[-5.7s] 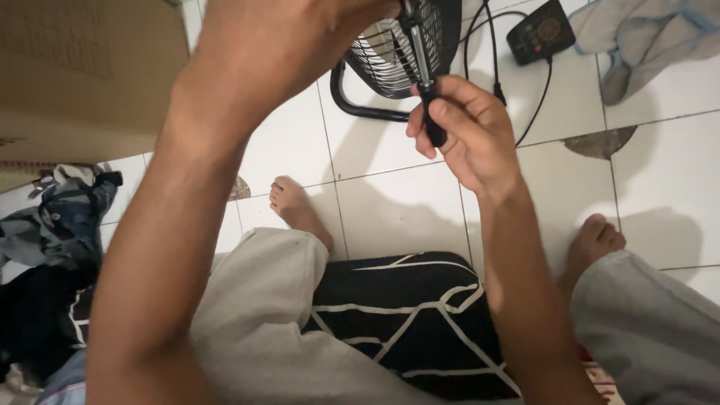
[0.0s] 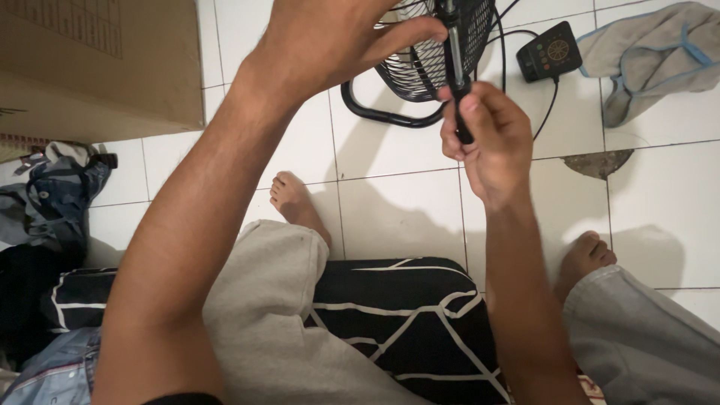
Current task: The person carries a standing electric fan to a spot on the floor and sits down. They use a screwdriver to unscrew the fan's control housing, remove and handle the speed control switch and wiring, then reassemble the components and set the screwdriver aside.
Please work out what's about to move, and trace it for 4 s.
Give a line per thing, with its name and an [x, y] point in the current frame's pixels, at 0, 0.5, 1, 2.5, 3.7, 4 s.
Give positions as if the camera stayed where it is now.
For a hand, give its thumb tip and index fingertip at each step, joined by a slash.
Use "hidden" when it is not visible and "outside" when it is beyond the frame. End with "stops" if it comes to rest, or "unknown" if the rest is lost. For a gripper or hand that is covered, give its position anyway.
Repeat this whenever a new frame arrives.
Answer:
right hand: [466, 98]/[452, 94] [459, 102]/[466, 85] [468, 99]/[455, 87] [461, 104]/[472, 73] [455, 110]/[474, 67] [461, 106]/[465, 75]

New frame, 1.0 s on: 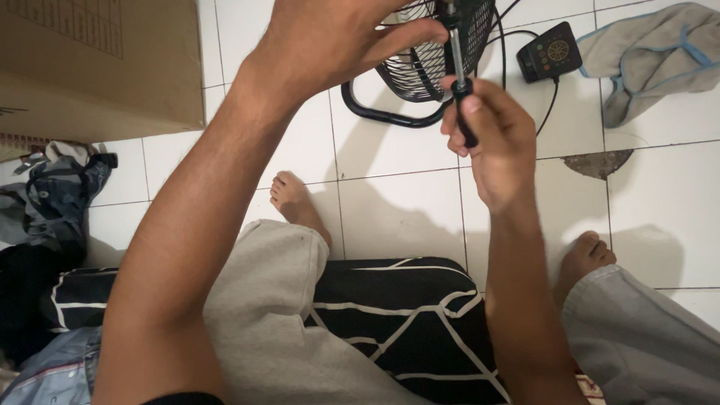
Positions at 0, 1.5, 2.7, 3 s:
left hand: [427, 39]/[415, 1] [426, 36]/[418, 0] [427, 40]/outside [430, 40]/outside
right hand: [469, 98]/[455, 87] [462, 104]/[472, 73] [455, 110]/[474, 67] [461, 105]/[465, 75]

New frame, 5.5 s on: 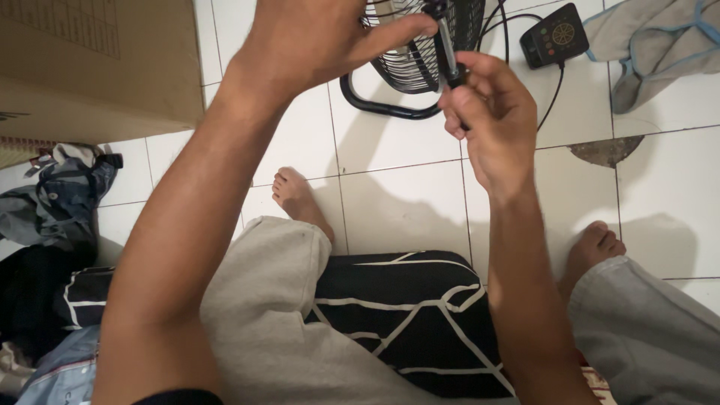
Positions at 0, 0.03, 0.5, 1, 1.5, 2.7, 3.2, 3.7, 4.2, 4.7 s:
black-handled screwdriver: [452, 73] [455, 76] [457, 70] [462, 48] [471, 55] [466, 53] [461, 52] [462, 53] [462, 60] [463, 61]
black electric fan: hidden hidden [439, 37] [428, 25] stops
round wire front fan grille: hidden hidden [400, 42] [387, 30] stops
thin black grille rim ring: hidden hidden [442, 41] [444, 21] stops
right hand: [461, 90]/[464, 62] [464, 89]/[464, 62] [468, 86]/[480, 68] [457, 83]/[499, 68] [499, 81]/[468, 75] [476, 98]/[470, 80] [465, 102]/[472, 72] [464, 107]/[477, 67] [472, 105]/[475, 67] [483, 99]/[489, 63]

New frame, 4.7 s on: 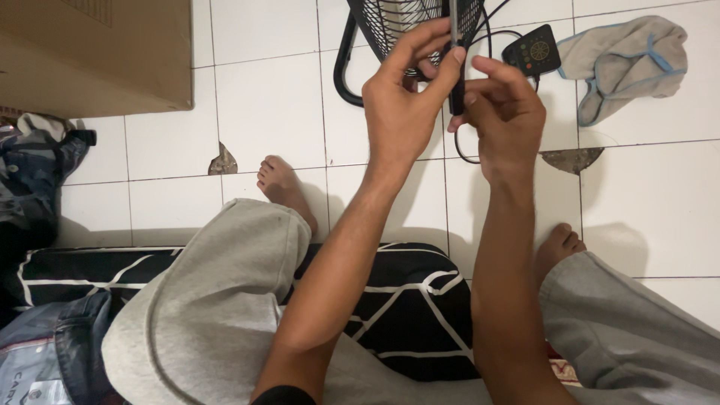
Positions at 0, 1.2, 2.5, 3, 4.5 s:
right hand: [471, 96]/[478, 63] [453, 100]/[471, 83] [457, 99]/[474, 74] [452, 103]/[478, 63] [460, 98]/[473, 56]

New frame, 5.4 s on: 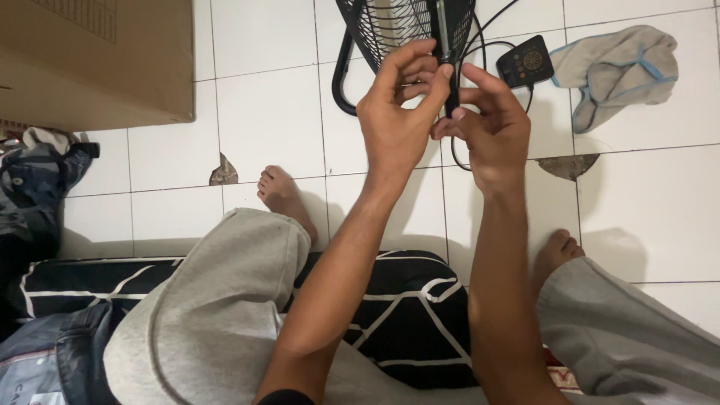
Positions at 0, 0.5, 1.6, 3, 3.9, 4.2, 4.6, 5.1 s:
left hand: [447, 72]/[432, 44] [450, 73]/[436, 42] [454, 75]/[438, 49] [450, 69]/[437, 45] [448, 76]/[436, 45] [453, 73]/[435, 45] [454, 75]/[437, 47] [426, 41]/[388, 19]

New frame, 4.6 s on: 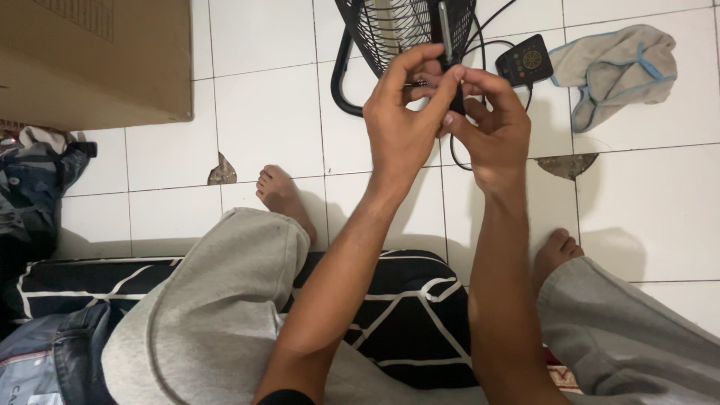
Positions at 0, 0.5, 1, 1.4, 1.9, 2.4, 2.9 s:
black-handled screwdriver: [451, 62] [453, 64] [453, 64] [472, 49] [466, 63] [504, 103] [435, 155]
black electric fan: [420, 32] [420, 32] [434, 37] outside stops
round wire front fan grille: [385, 28] [385, 28] [399, 38] [347, 27] [323, 37] [334, 58] [337, 81]
thin black grille rim ring: [435, 23] [435, 23] [435, 23] [364, 31] [329, 29] [325, 29] [322, 51]
left hand: [454, 74]/[436, 46] [426, 40]/[387, 17] [420, 7]/outside [350, 42]/[330, 6] [311, 98]/[289, 53] [307, 143]/[286, 109] [303, 161]/[282, 140]
right hand: [447, 117]/[465, 73] [446, 113]/[463, 69] [452, 103]/[471, 67] [463, 77]/[488, 29] [451, 79]/[472, 57] [476, 112]/[490, 106] [433, 170]/[438, 162]

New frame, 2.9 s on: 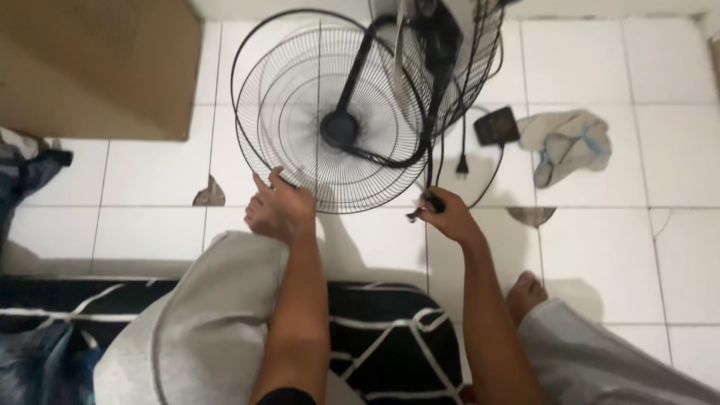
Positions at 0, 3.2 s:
black-handled screwdriver: [430, 198] [490, 259]
round wire front fan grille: [338, 126] outside
thin black grille rim ring: [332, 99] [391, 194]
left hand: [296, 194]/[279, 173] [651, 143]/[599, 95]

